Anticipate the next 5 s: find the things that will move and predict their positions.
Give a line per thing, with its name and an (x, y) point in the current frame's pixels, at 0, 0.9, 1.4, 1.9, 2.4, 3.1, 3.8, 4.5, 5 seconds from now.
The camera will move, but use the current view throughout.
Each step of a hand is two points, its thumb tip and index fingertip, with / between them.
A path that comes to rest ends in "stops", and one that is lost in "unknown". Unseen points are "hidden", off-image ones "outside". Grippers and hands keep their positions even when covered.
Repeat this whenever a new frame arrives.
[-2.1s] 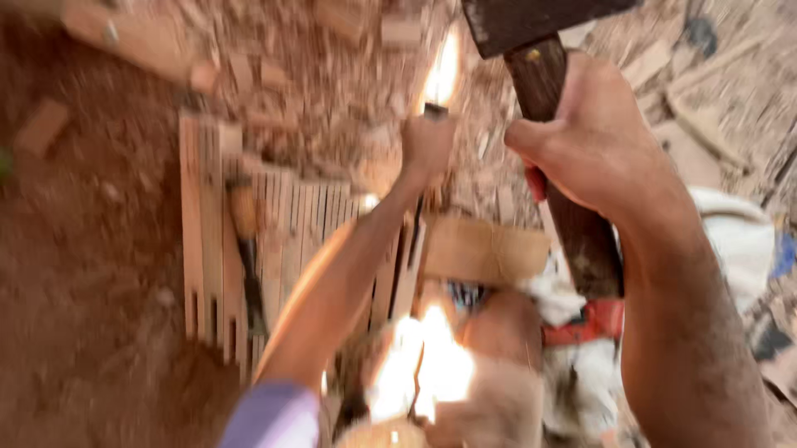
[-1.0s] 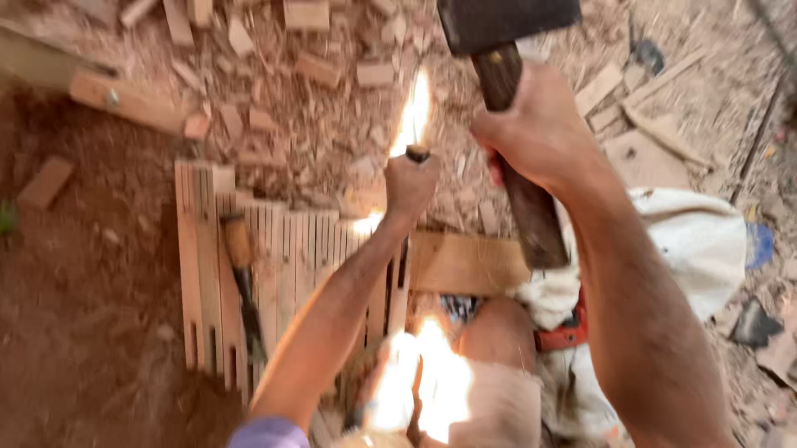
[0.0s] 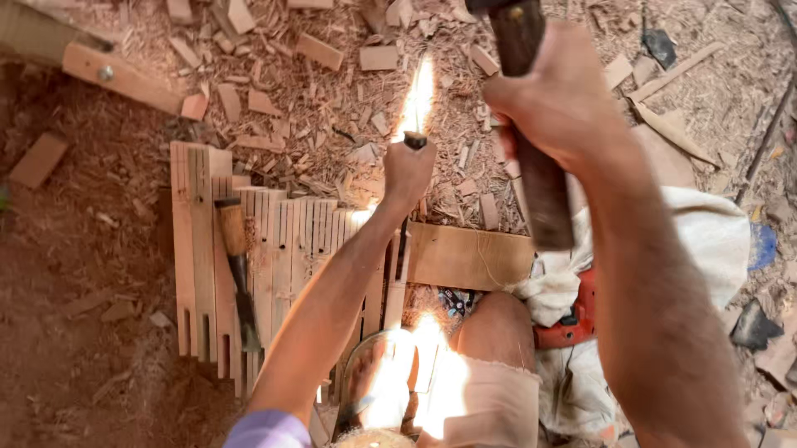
small axe with dark wooden handle: (523, 62) (497, 224) (435, 361) (433, 356) (434, 353) (434, 348) (434, 349) (689, 358) (590, 365)
chisel with round wooden handle: (412, 167) (410, 177) (410, 184) (406, 175) (402, 176) (398, 146) (372, 270) (407, 261) (405, 268)
left hand: (434, 140)/(426, 160) (426, 167)/(424, 179) (429, 163)/(423, 183) (422, 162)/(421, 174) (426, 174)/(412, 167) (418, 141)/(416, 158) (407, 241)/(399, 263) (432, 235)/(420, 256) (430, 247)/(420, 262)
right hand: (475, 101)/(493, 93) (477, 236)/(483, 242) (415, 334)/(415, 332) (411, 334)/(411, 333) (413, 330)/(414, 330) (413, 345)/(415, 352) (417, 346)/(414, 341) (564, 356)/(573, 384) (518, 403)/(533, 387)

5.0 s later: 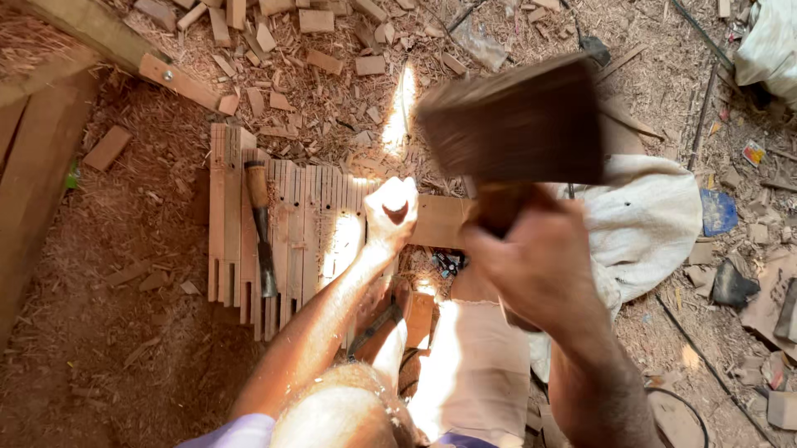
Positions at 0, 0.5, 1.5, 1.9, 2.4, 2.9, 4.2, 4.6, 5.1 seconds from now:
small axe with dark wooden handle: (511, 193) (473, 202) (489, 287) (412, 228) (474, 318) (497, 280) (464, 314) (514, 237) (451, 178)
chisel with round wooden handle: (395, 210) (397, 218) (387, 248) (383, 236) (387, 279) (395, 251) (394, 196) (400, 184) (392, 168)
left hand: (413, 191)/(406, 205) (425, 200)/(414, 206) (424, 281)/(403, 285) (416, 223)/(413, 219) (420, 260)/(407, 266) (411, 245)/(403, 247) (419, 178)/(402, 197) (423, 167)/(413, 181) (417, 142)/(418, 137)
right hand: (466, 228)/(479, 224) (451, 227)/(480, 245) (461, 293)/(467, 281) (416, 249)/(423, 245) (453, 323)/(449, 307) (445, 277)/(443, 271) (449, 328)/(455, 328) (487, 254)/(496, 259) (435, 197)/(449, 184)

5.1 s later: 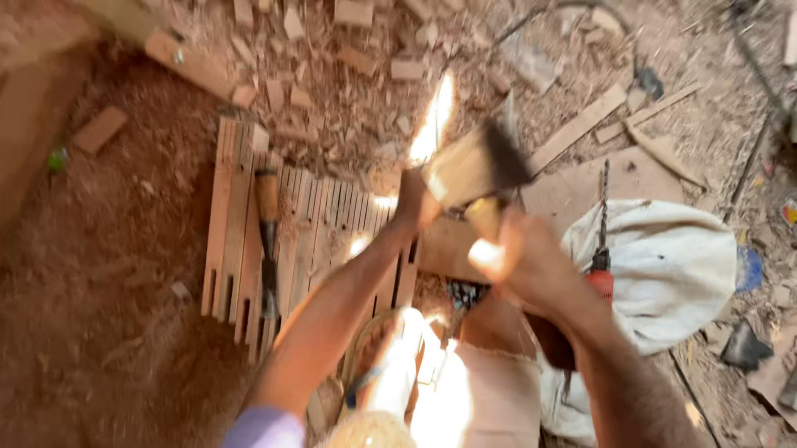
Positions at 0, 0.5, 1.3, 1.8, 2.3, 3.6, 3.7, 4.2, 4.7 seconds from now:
small axe with dark wooden handle: (498, 227) (503, 162) (471, 163) (472, 167) (475, 184) (537, 290) (575, 239) (474, 127) (499, 127)
chisel with round wooden handle: (421, 189) (431, 157) (429, 182) (423, 184) (423, 187) (424, 207) (428, 193) (425, 165) (422, 163)
left hand: (453, 165)/(454, 159) (457, 137)/(446, 146) (456, 156)/(449, 167) (445, 157)/(444, 165) (443, 178)/(435, 188) (449, 191)/(443, 204) (453, 180)/(446, 195) (449, 142)/(447, 146) (443, 144)/(440, 155)
right hand: (478, 247)/(493, 232) (488, 189)/(500, 169) (462, 188)/(469, 175) (455, 197)/(463, 191) (458, 205)/(457, 194) (513, 301)/(520, 305) (544, 265)/(554, 260) (468, 156)/(479, 142) (494, 152)/(508, 161)

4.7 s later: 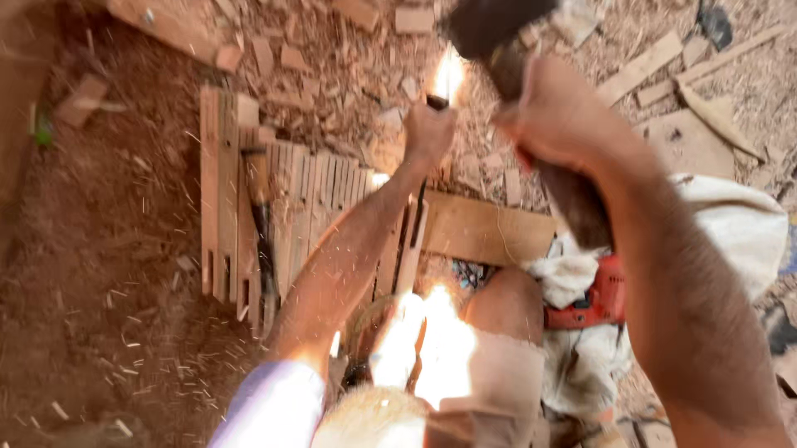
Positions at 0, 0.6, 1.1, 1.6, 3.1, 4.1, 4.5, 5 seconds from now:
small axe with dark wooden handle: (521, 93) (525, 60) (516, 62) (513, 273) (439, 256) (502, 350) (546, 354) (496, 314)
chisel with round wooden handle: (432, 129) (431, 137) (430, 142) (433, 148) (403, 251) (417, 248) (396, 254) (423, 159)
left hand: (457, 107)/(453, 121) (457, 108)/(445, 130) (456, 117)/(453, 134) (455, 121)/(449, 141) (442, 216)/(437, 224) (444, 223)/(444, 222) (430, 230)/(419, 248) (455, 143)/(436, 176)
right hand: (513, 125)/(529, 136) (488, 86)/(503, 84) (475, 102)/(487, 100) (484, 275)/(490, 266) (441, 300)/(447, 285) (480, 362)/(483, 364) (512, 363)/(518, 358) (476, 331)/(477, 320)

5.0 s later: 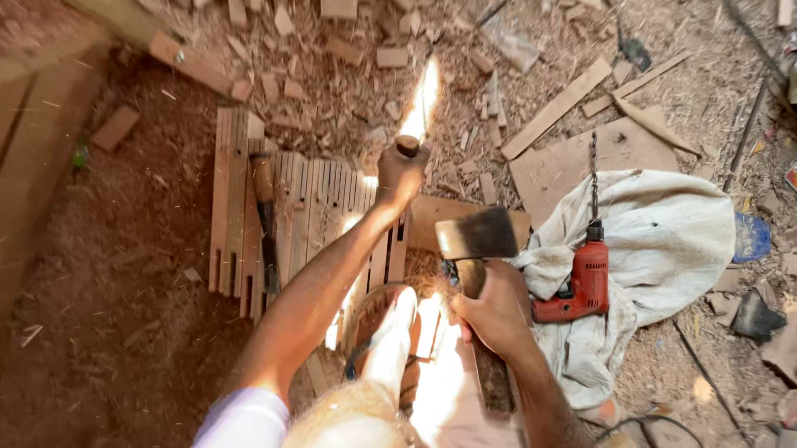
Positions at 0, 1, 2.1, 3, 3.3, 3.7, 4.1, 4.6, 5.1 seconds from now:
small axe with dark wooden handle: (476, 284) (467, 325) (465, 246) (509, 132) (449, 190) (457, 163) (452, 146) (453, 132) (454, 115)
chisel with round wooden handle: (405, 159) (399, 221) (407, 219) (419, 158) (405, 175) (417, 174) (419, 170) (414, 156) (413, 149)
left hand: (430, 145)/(416, 172) (433, 205)/(409, 220) (435, 214)/(428, 198) (447, 145)/(437, 161) (444, 156)/(436, 156) (442, 149)/(438, 158) (441, 150)/(437, 161) (436, 136)/(435, 144) (430, 139)/(425, 151)
right hand: (459, 300)/(460, 292) (450, 339)/(451, 334) (449, 264)/(459, 271) (473, 183)/(483, 197) (448, 213)/(459, 207) (446, 187)/(453, 169) (449, 175)/(460, 174) (445, 158)/(460, 162) (436, 145)/(450, 150)

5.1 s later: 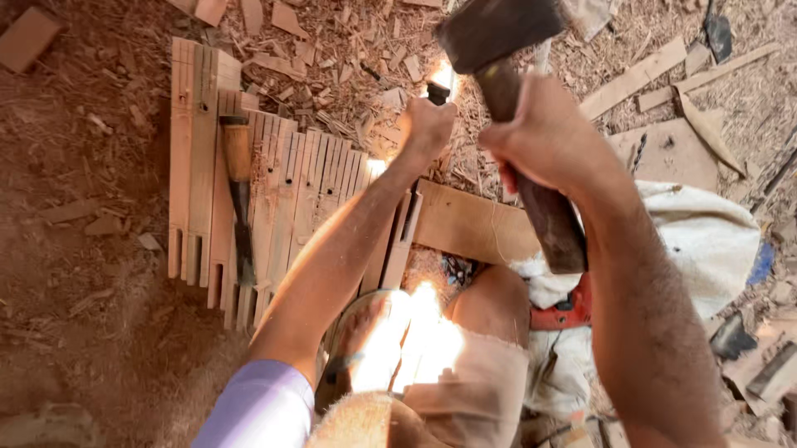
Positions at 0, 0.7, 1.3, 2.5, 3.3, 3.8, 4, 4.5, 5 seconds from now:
small axe with dark wooden handle: (511, 106) (490, 324) (469, 340) (531, 49) (522, 175) (468, 122) (502, 181) (513, 339) (511, 323)
chisel with round wooden handle: (432, 117) (427, 141) (405, 196) (433, 120) (426, 123) (424, 135) (425, 128) (434, 105) (388, 200)
left hand: (454, 107)/(446, 121) (456, 137)/(451, 161) (448, 174)/(430, 200) (459, 108)/(451, 130) (456, 105)/(446, 125) (458, 123)/(446, 142) (448, 112)/(441, 130) (468, 103)/(459, 123) (423, 179)/(406, 202)
right hand: (478, 143)/(493, 151) (466, 337)/(471, 343) (450, 358)/(452, 354) (485, 47)/(505, 43) (496, 182)/(502, 193) (465, 155)/(475, 153) (479, 192)/(487, 191) (491, 348)/(499, 350) (493, 333)/(503, 334)

